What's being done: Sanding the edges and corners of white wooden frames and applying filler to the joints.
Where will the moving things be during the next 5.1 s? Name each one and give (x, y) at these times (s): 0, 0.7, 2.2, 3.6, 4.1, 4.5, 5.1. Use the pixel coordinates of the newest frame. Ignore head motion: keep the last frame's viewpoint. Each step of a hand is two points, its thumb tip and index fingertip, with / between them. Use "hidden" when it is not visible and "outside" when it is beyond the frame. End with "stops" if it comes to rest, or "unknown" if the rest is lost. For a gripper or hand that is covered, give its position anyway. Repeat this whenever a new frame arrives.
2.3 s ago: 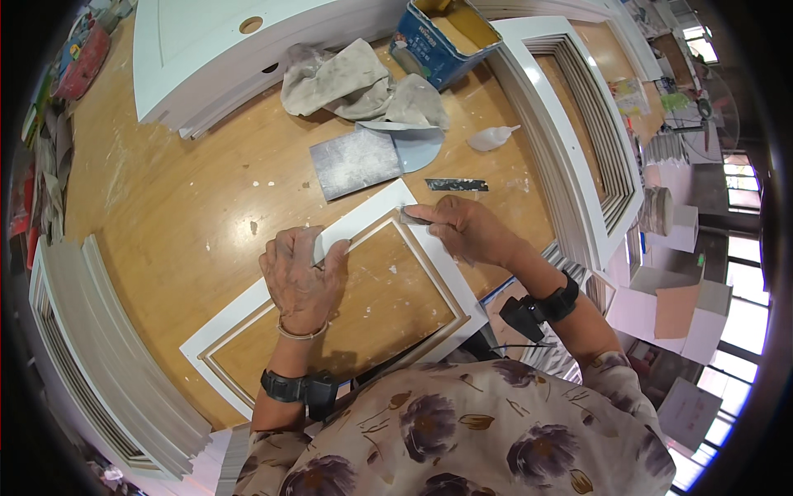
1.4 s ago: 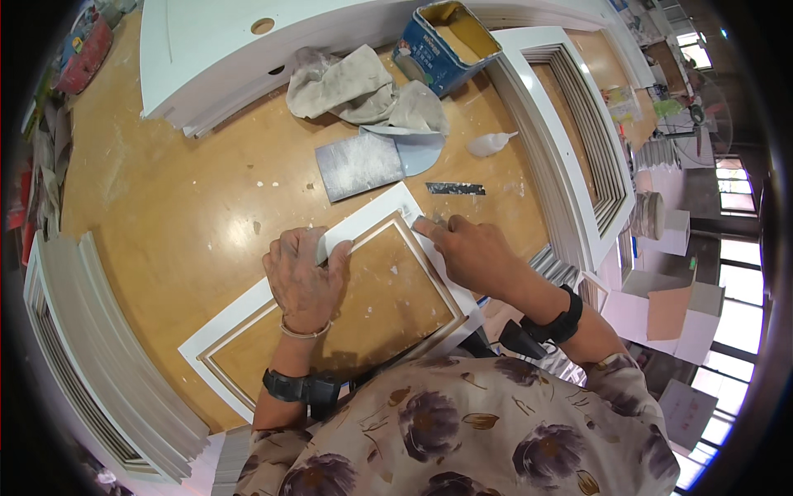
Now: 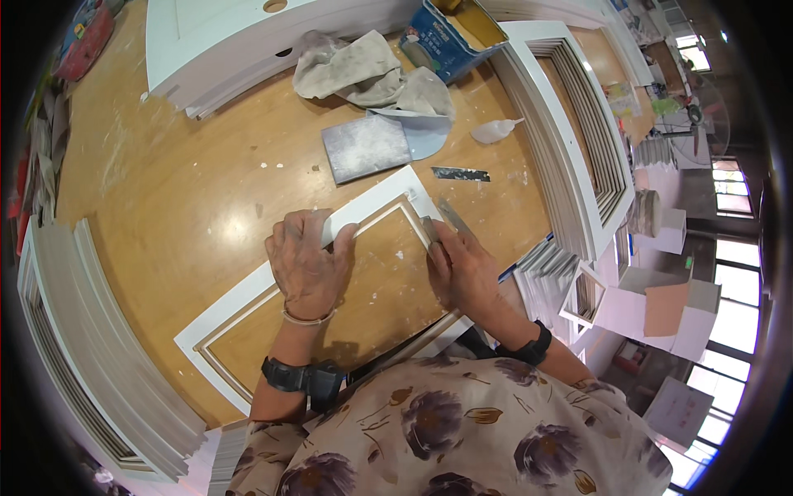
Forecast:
metal putty knife: (429, 228) (432, 212) (440, 229) (457, 181) (456, 176) (451, 172) (498, 202)
right hand: (437, 249)/(438, 226) (442, 232)/(437, 203) (451, 253)/(442, 226) (437, 191)/(431, 186) (438, 184)/(423, 181) (430, 182)/(415, 179) (478, 193)/(470, 168)

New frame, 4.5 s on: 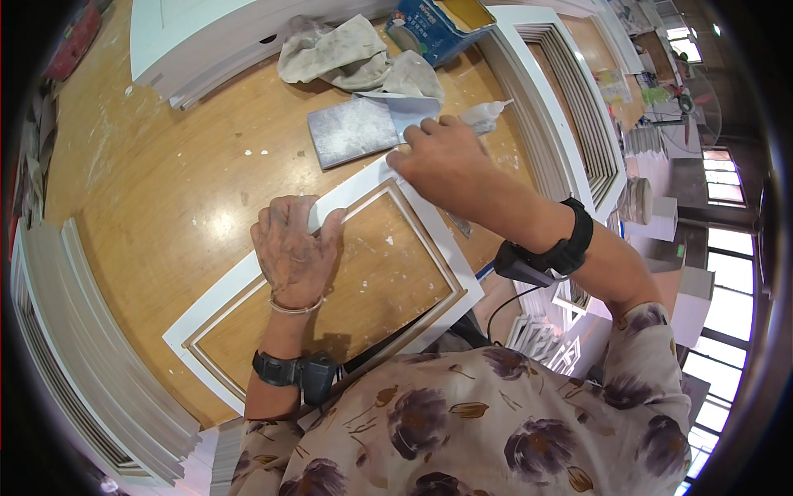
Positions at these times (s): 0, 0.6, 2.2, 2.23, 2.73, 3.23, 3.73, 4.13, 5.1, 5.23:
white wooden frame: (327, 288) (332, 292) (234, 273) (239, 275) (242, 277) (240, 275) (238, 273) (240, 274) (245, 277) (256, 287)
gray sanding sponge: (353, 130) (353, 130) (384, 337) (371, 355) (365, 353) (448, 248) (389, 328) (384, 329) (402, 221) (402, 221)
metal putty knife: (440, 155) (483, 184) stops
left hand: (339, 217)/(314, 204) (335, 218)/(322, 213) (223, 337)/(194, 323) (223, 337)/(195, 322) (229, 341)/(199, 323) unknown
right hand: (419, 165)/(403, 163) (468, 176)/(459, 151) (411, 355)/(369, 350) (398, 366)/(356, 365) (390, 362)/(348, 370) (464, 281)/(436, 262) (415, 339)/(382, 341) (407, 350)/(372, 348) (412, 291)/(392, 254) (409, 305)/(390, 270)

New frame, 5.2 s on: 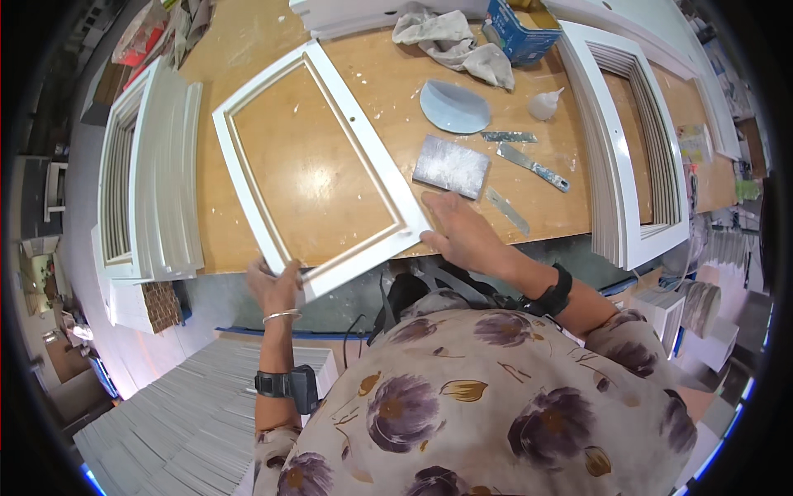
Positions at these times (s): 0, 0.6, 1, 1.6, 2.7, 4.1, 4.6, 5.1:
white wooden frame: (318, 167) (323, 172) (253, 147) (290, 200) (242, 131) (232, 92) (299, 171) (320, 182)
gray sanding sponge: (451, 167) (451, 167) (451, 167) (451, 167) (451, 167) (451, 167) (438, 177) (478, 160)
thin steel blade: (508, 211) (508, 211) (508, 211) (502, 202) (506, 177) stops
left hand: (290, 261)/(265, 259) (286, 283)/(293, 284) (278, 315)/(277, 312) (287, 300)/(288, 300) (295, 296)/(301, 295) (207, 212)/(206, 219) (291, 258)/(282, 217) (323, 303)/(300, 277)
right hand: (429, 235)/(425, 197) (452, 250)/(446, 181) (437, 251)/(428, 175) (512, 224)/(508, 200) (432, 209)/(428, 202) (417, 194)/(419, 156) (435, 204)/(428, 159) (478, 191)/(472, 153)

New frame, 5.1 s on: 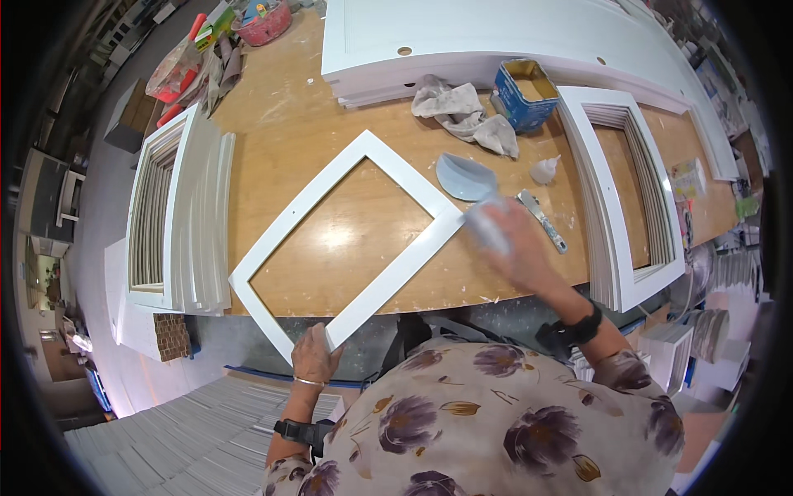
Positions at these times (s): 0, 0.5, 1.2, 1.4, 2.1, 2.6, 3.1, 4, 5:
white wooden frame: (347, 242) (331, 257) (338, 269) (344, 267) (327, 268) (350, 249) (342, 238) (150, 219) (150, 219)
white wooden frame: (629, 192) (629, 192) (629, 192) (629, 192) (629, 192) (629, 192) (629, 192) (629, 192) (648, 214)
gray sanding sponge: (487, 227) (428, 173) (291, 198) (271, 228) (441, 258) (378, 383) (484, 252) (483, 244) (478, 219)
left hand: (344, 350)/(323, 325) (358, 355)/(346, 341) (368, 348)/(355, 336) (370, 347)/(360, 335) (242, 340)/(247, 337) (309, 337)/(289, 329) (343, 315)/(333, 284) (179, 151)/(193, 147) (351, 134)/(344, 126)
right hand: (487, 254)/(482, 222) (427, 191)/(419, 152) (298, 216)/(280, 200) (280, 241)/(264, 229) (449, 282)/(423, 245) (399, 383)/(365, 380) (492, 281)/(481, 248) (486, 271)/(481, 241) (606, 289)/(617, 268)

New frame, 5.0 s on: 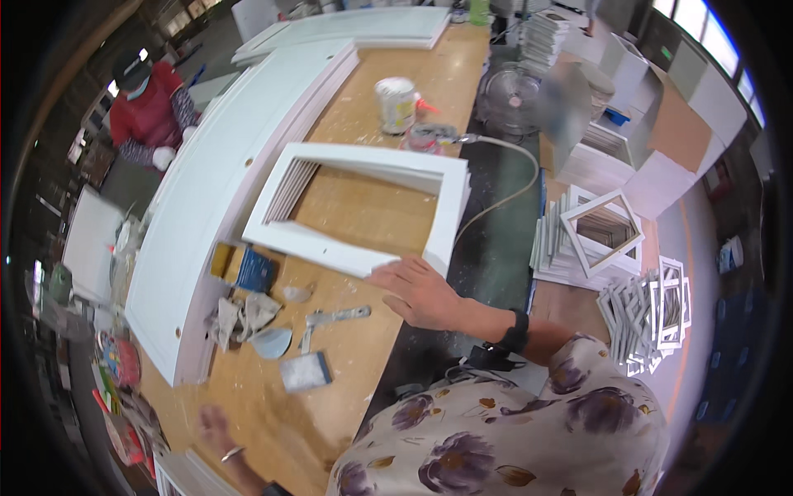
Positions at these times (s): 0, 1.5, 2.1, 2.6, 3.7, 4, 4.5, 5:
white wooden frame: (359, 211) (241, 321) (264, 432) (275, 440) (278, 430) (269, 440) outside (252, 463)
left hand: (213, 411)/(209, 408) (302, 439)/(289, 424) outside/(310, 492) outside/(298, 487) outside (348, 479)/(303, 475) outside outside
right hand: (386, 314)/(372, 293) (403, 336)/(385, 321) (370, 420)/(356, 411) (324, 431)/(323, 423) (314, 414)/(310, 408) (312, 429)/(302, 422) (298, 427)/(291, 418) (278, 446)/(276, 441)

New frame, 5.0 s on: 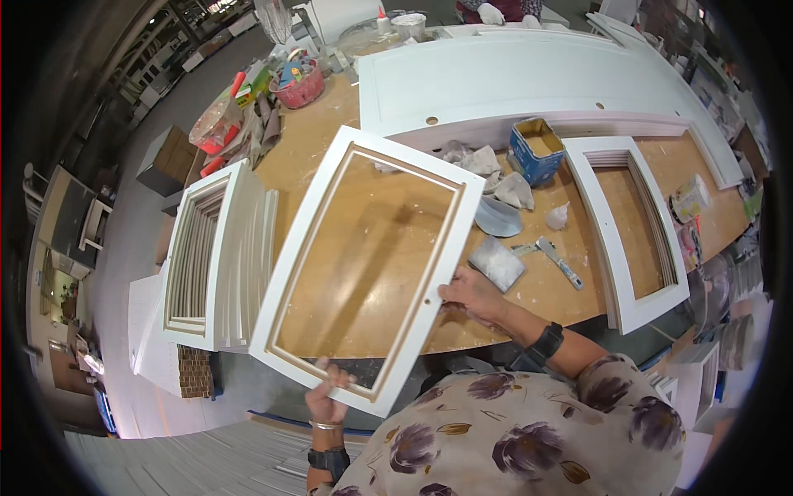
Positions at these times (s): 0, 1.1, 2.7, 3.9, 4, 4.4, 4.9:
white wooden frame: (369, 267) (368, 260) (407, 255) (404, 249) (403, 250) (395, 245) (353, 251)
gray sanding sponge: (497, 263) (497, 263) (497, 263) (497, 263) (497, 263) (497, 263) (477, 259)
left hand: (317, 380)/(318, 355) (391, 468)/(400, 464) (357, 342)/(366, 346) (349, 306)/(381, 306) (346, 291)/(376, 283) (348, 281)/(363, 268) (368, 282)/(371, 269)
right hand: (436, 290)/(430, 282) (453, 242)/(445, 236) (490, 235)/(476, 220) (484, 220)/(475, 227) (480, 205)/(472, 215) (502, 191)/(497, 188) (471, 289)/(477, 259)

